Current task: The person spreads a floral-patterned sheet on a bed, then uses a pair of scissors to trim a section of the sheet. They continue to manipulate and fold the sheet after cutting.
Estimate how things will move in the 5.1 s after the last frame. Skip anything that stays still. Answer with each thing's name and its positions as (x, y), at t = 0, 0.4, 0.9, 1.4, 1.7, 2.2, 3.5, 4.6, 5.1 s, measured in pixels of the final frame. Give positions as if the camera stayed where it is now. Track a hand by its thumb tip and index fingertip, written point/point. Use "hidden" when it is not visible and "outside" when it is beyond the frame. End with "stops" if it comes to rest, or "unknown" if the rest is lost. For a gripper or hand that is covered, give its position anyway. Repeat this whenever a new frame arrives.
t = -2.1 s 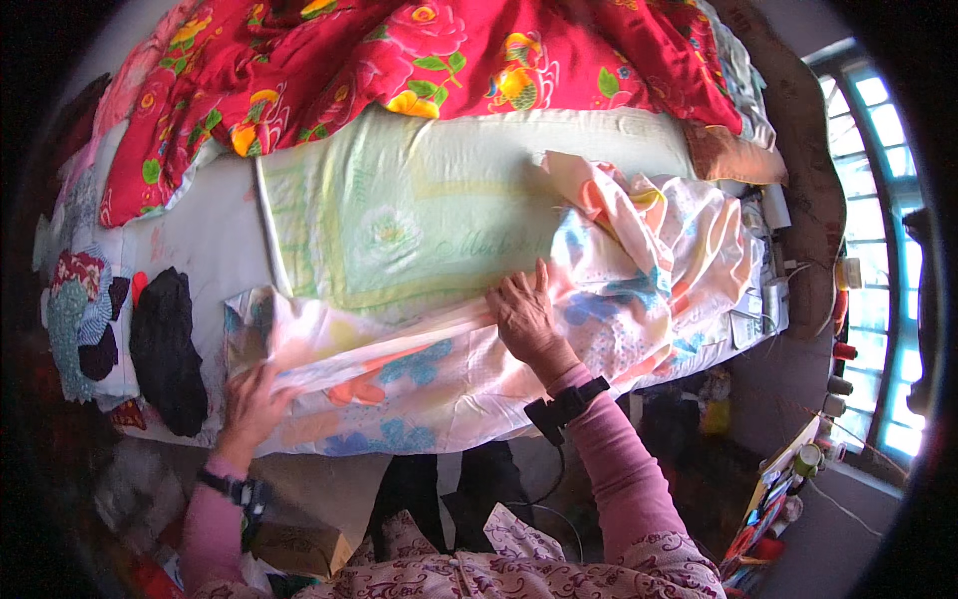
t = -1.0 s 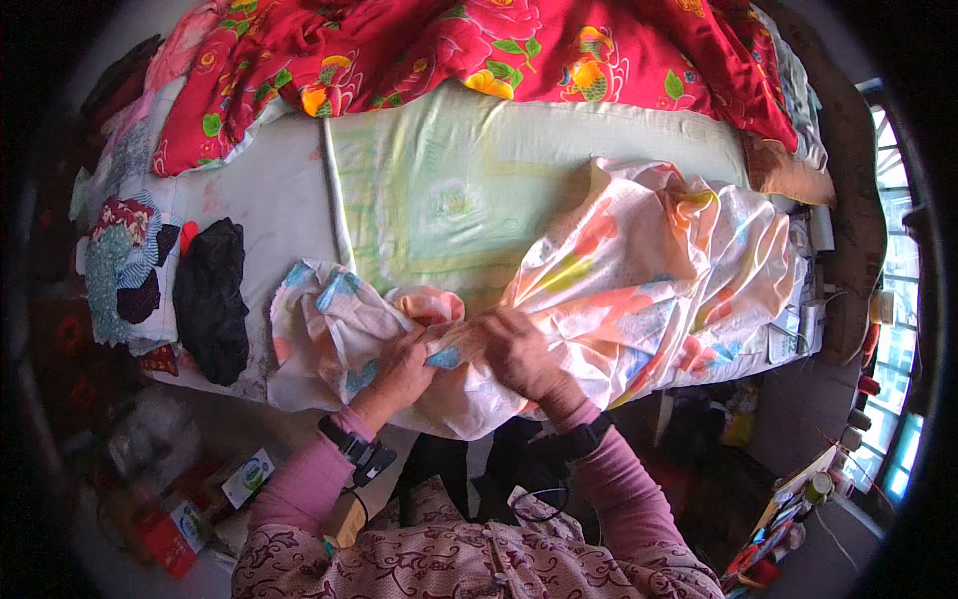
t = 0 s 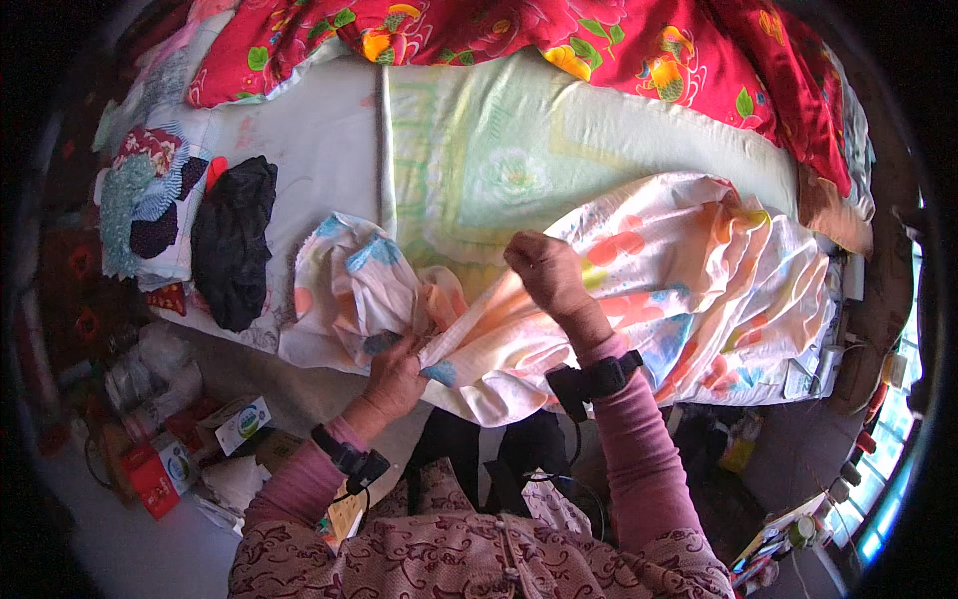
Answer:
white floral-patterned sheet: (584, 307) (577, 304) (575, 301) (575, 304) (586, 302) (584, 299) (551, 298) (537, 285) (541, 281)
left hand: (425, 366)/(435, 336) (422, 366)/(430, 339) (425, 370)/(432, 342) (425, 372)/(433, 347) (424, 374)/(430, 343) (421, 370)/(415, 342) (222, 233)/(211, 229) (452, 261)/(438, 212) (453, 264)/(436, 217)
right hand: (508, 253)/(513, 244) (661, 235)/(657, 244) (564, 269)/(564, 272) (591, 198)/(588, 204) (633, 288)/(633, 302) (624, 471)/(628, 459) (756, 257)/(758, 264) (596, 425)/(531, 401) (472, 546)/(390, 500)

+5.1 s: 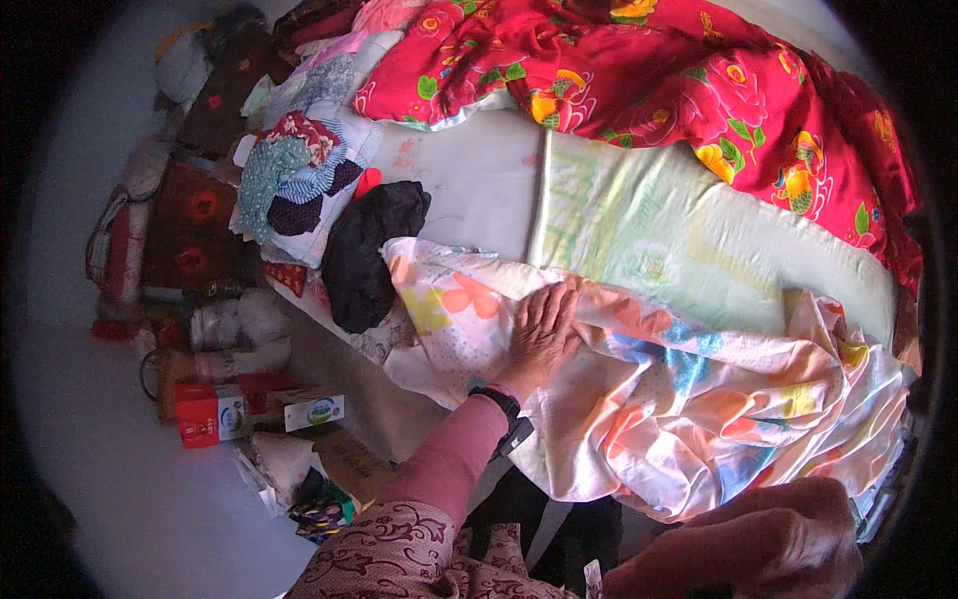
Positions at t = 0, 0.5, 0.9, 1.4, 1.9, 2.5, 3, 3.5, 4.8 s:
white floral-patterned sheet: (651, 374) (643, 373) (651, 383) (668, 389) (656, 388) (661, 408) (661, 262) (604, 339) (677, 522)
left hand: (575, 337)/(572, 289) (569, 337)/(571, 291) (568, 339)/(569, 292) (565, 337)/(569, 291) (473, 269)/(472, 260) (365, 196)/(360, 182) outside (241, 19)/(247, 11) (440, 471)/(449, 469)
right hand: (562, 580)/(533, 524) outside/(585, 563) outside/(663, 522) (577, 505)/(559, 460) (785, 355)/(785, 349) unknown

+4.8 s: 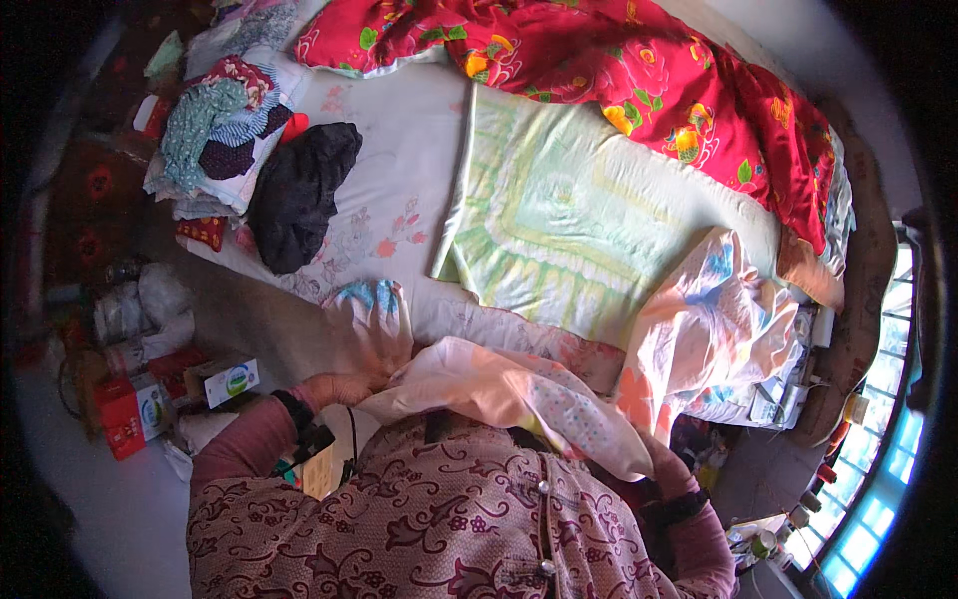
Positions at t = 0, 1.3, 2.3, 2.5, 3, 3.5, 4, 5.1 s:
white floral-patterned sheet: (614, 397) (634, 346) (635, 355) (638, 350) (677, 376) (549, 158) (571, 184) (559, 238)
left hand: (384, 400)/(390, 397) (369, 231)/(351, 217) (413, 260)/(419, 230) (375, 283)/(370, 251) (445, 372)/(457, 349) outside outside (334, 301)/(338, 304)
right hand: (631, 424)/(602, 415) (778, 409)/(788, 399) (768, 382)/(771, 372) (796, 351)/(797, 340) (850, 318)/(846, 305) (874, 188)/(866, 177) (770, 110)/(775, 98) (645, 372)/(642, 380)

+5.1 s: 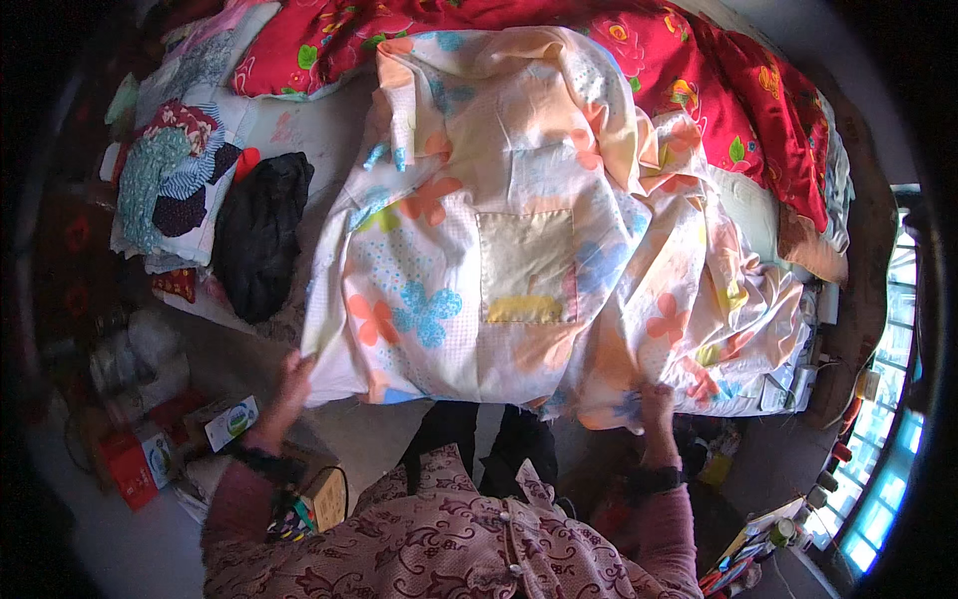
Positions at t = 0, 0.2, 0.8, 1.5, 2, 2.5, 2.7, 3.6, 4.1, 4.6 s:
white floral-patterned sheet: (539, 255) (527, 261) (551, 139) (527, 222) (530, 220) (535, 210) (532, 208) (528, 236) (528, 181) (524, 179)
left hand: (309, 352)/(314, 353) (197, 242)/(216, 234) (149, 176)/(147, 180) (287, 229)/(272, 182) (359, 281)/(363, 271) (363, 175)/(362, 158) (399, 216)/(403, 183) (249, 312)/(253, 300) (356, 106)/(358, 76) (440, 202)/(427, 165)
right hand: (645, 383)/(643, 390) (737, 354)/(728, 356) (728, 351)/(722, 348) (718, 357)/(737, 338) (617, 340)/(619, 332) (646, 290)/(652, 288) (622, 301)/(632, 282) (662, 416)/(660, 420) (672, 247)/(674, 226) (584, 276)/(602, 242)

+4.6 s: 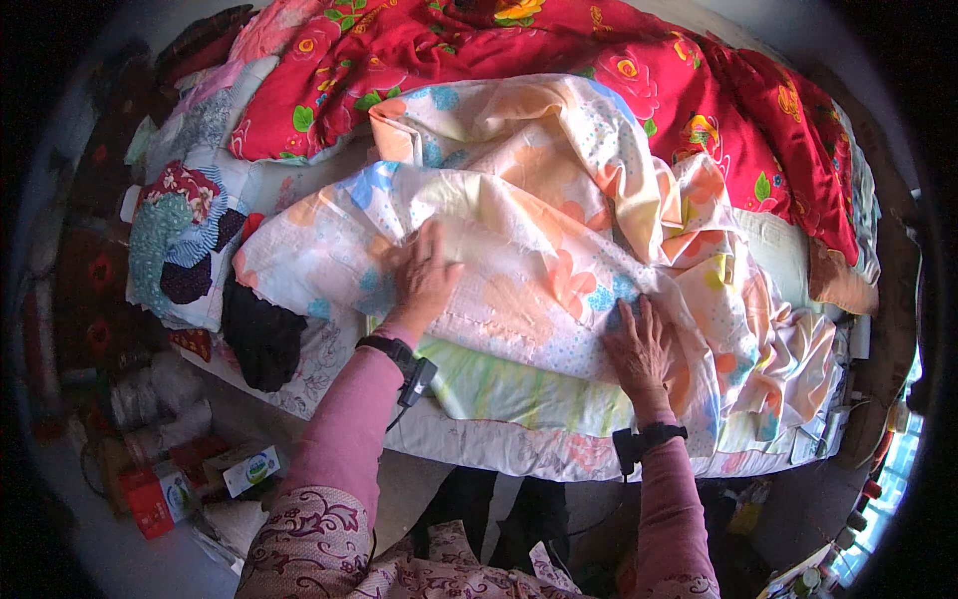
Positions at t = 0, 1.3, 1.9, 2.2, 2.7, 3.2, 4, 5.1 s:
white floral-patterned sheet: (539, 240) (523, 244) (531, 241) (524, 241) (522, 242) (539, 256) (553, 261) (622, 284)
left hand: (452, 268)/(435, 228) (268, 266)/(264, 259) (431, 256)/(415, 214) (372, 233)/(355, 200) (355, 214)/(341, 188) (468, 313)/(464, 269) (482, 323)/(475, 279) (573, 312)/(583, 274)
right hand: (606, 339)/(625, 302) (622, 345)/(646, 311) (621, 347)/(646, 314) (623, 350)/(648, 317) (624, 349)/(649, 314) (619, 343)/(644, 309) (614, 339)/(640, 307) (604, 337)/(631, 307)

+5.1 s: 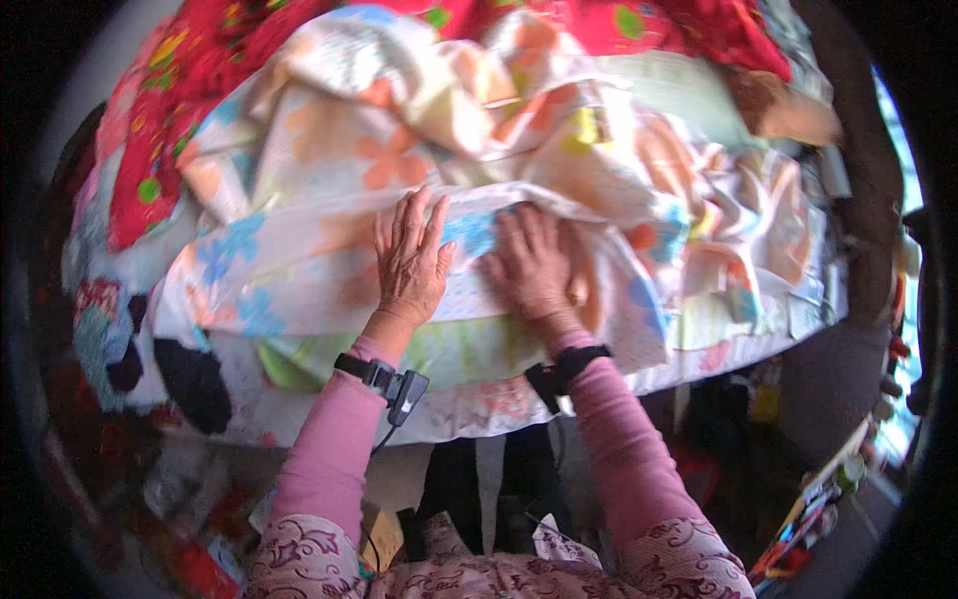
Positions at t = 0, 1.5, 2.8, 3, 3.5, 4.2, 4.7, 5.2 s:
white floral-patterned sheet: (479, 195) (562, 202) (631, 209) (630, 210) (621, 210) (633, 221) (632, 232) (622, 213)
left hand: (435, 249)/(421, 204) (443, 239)/(428, 193) (571, 157)/(569, 113) (567, 155)/(568, 112) (570, 152)/(572, 108) (572, 144)/(571, 103) (572, 140)/(568, 100) (593, 156)/(588, 112)
right hand: (485, 261)/(504, 215) (740, 367)/(750, 350) (661, 302)/(693, 278) (663, 300)/(696, 277) (668, 300)/(697, 276) (670, 298)/(699, 276) (682, 299)/(706, 279) (647, 315)/(654, 309)

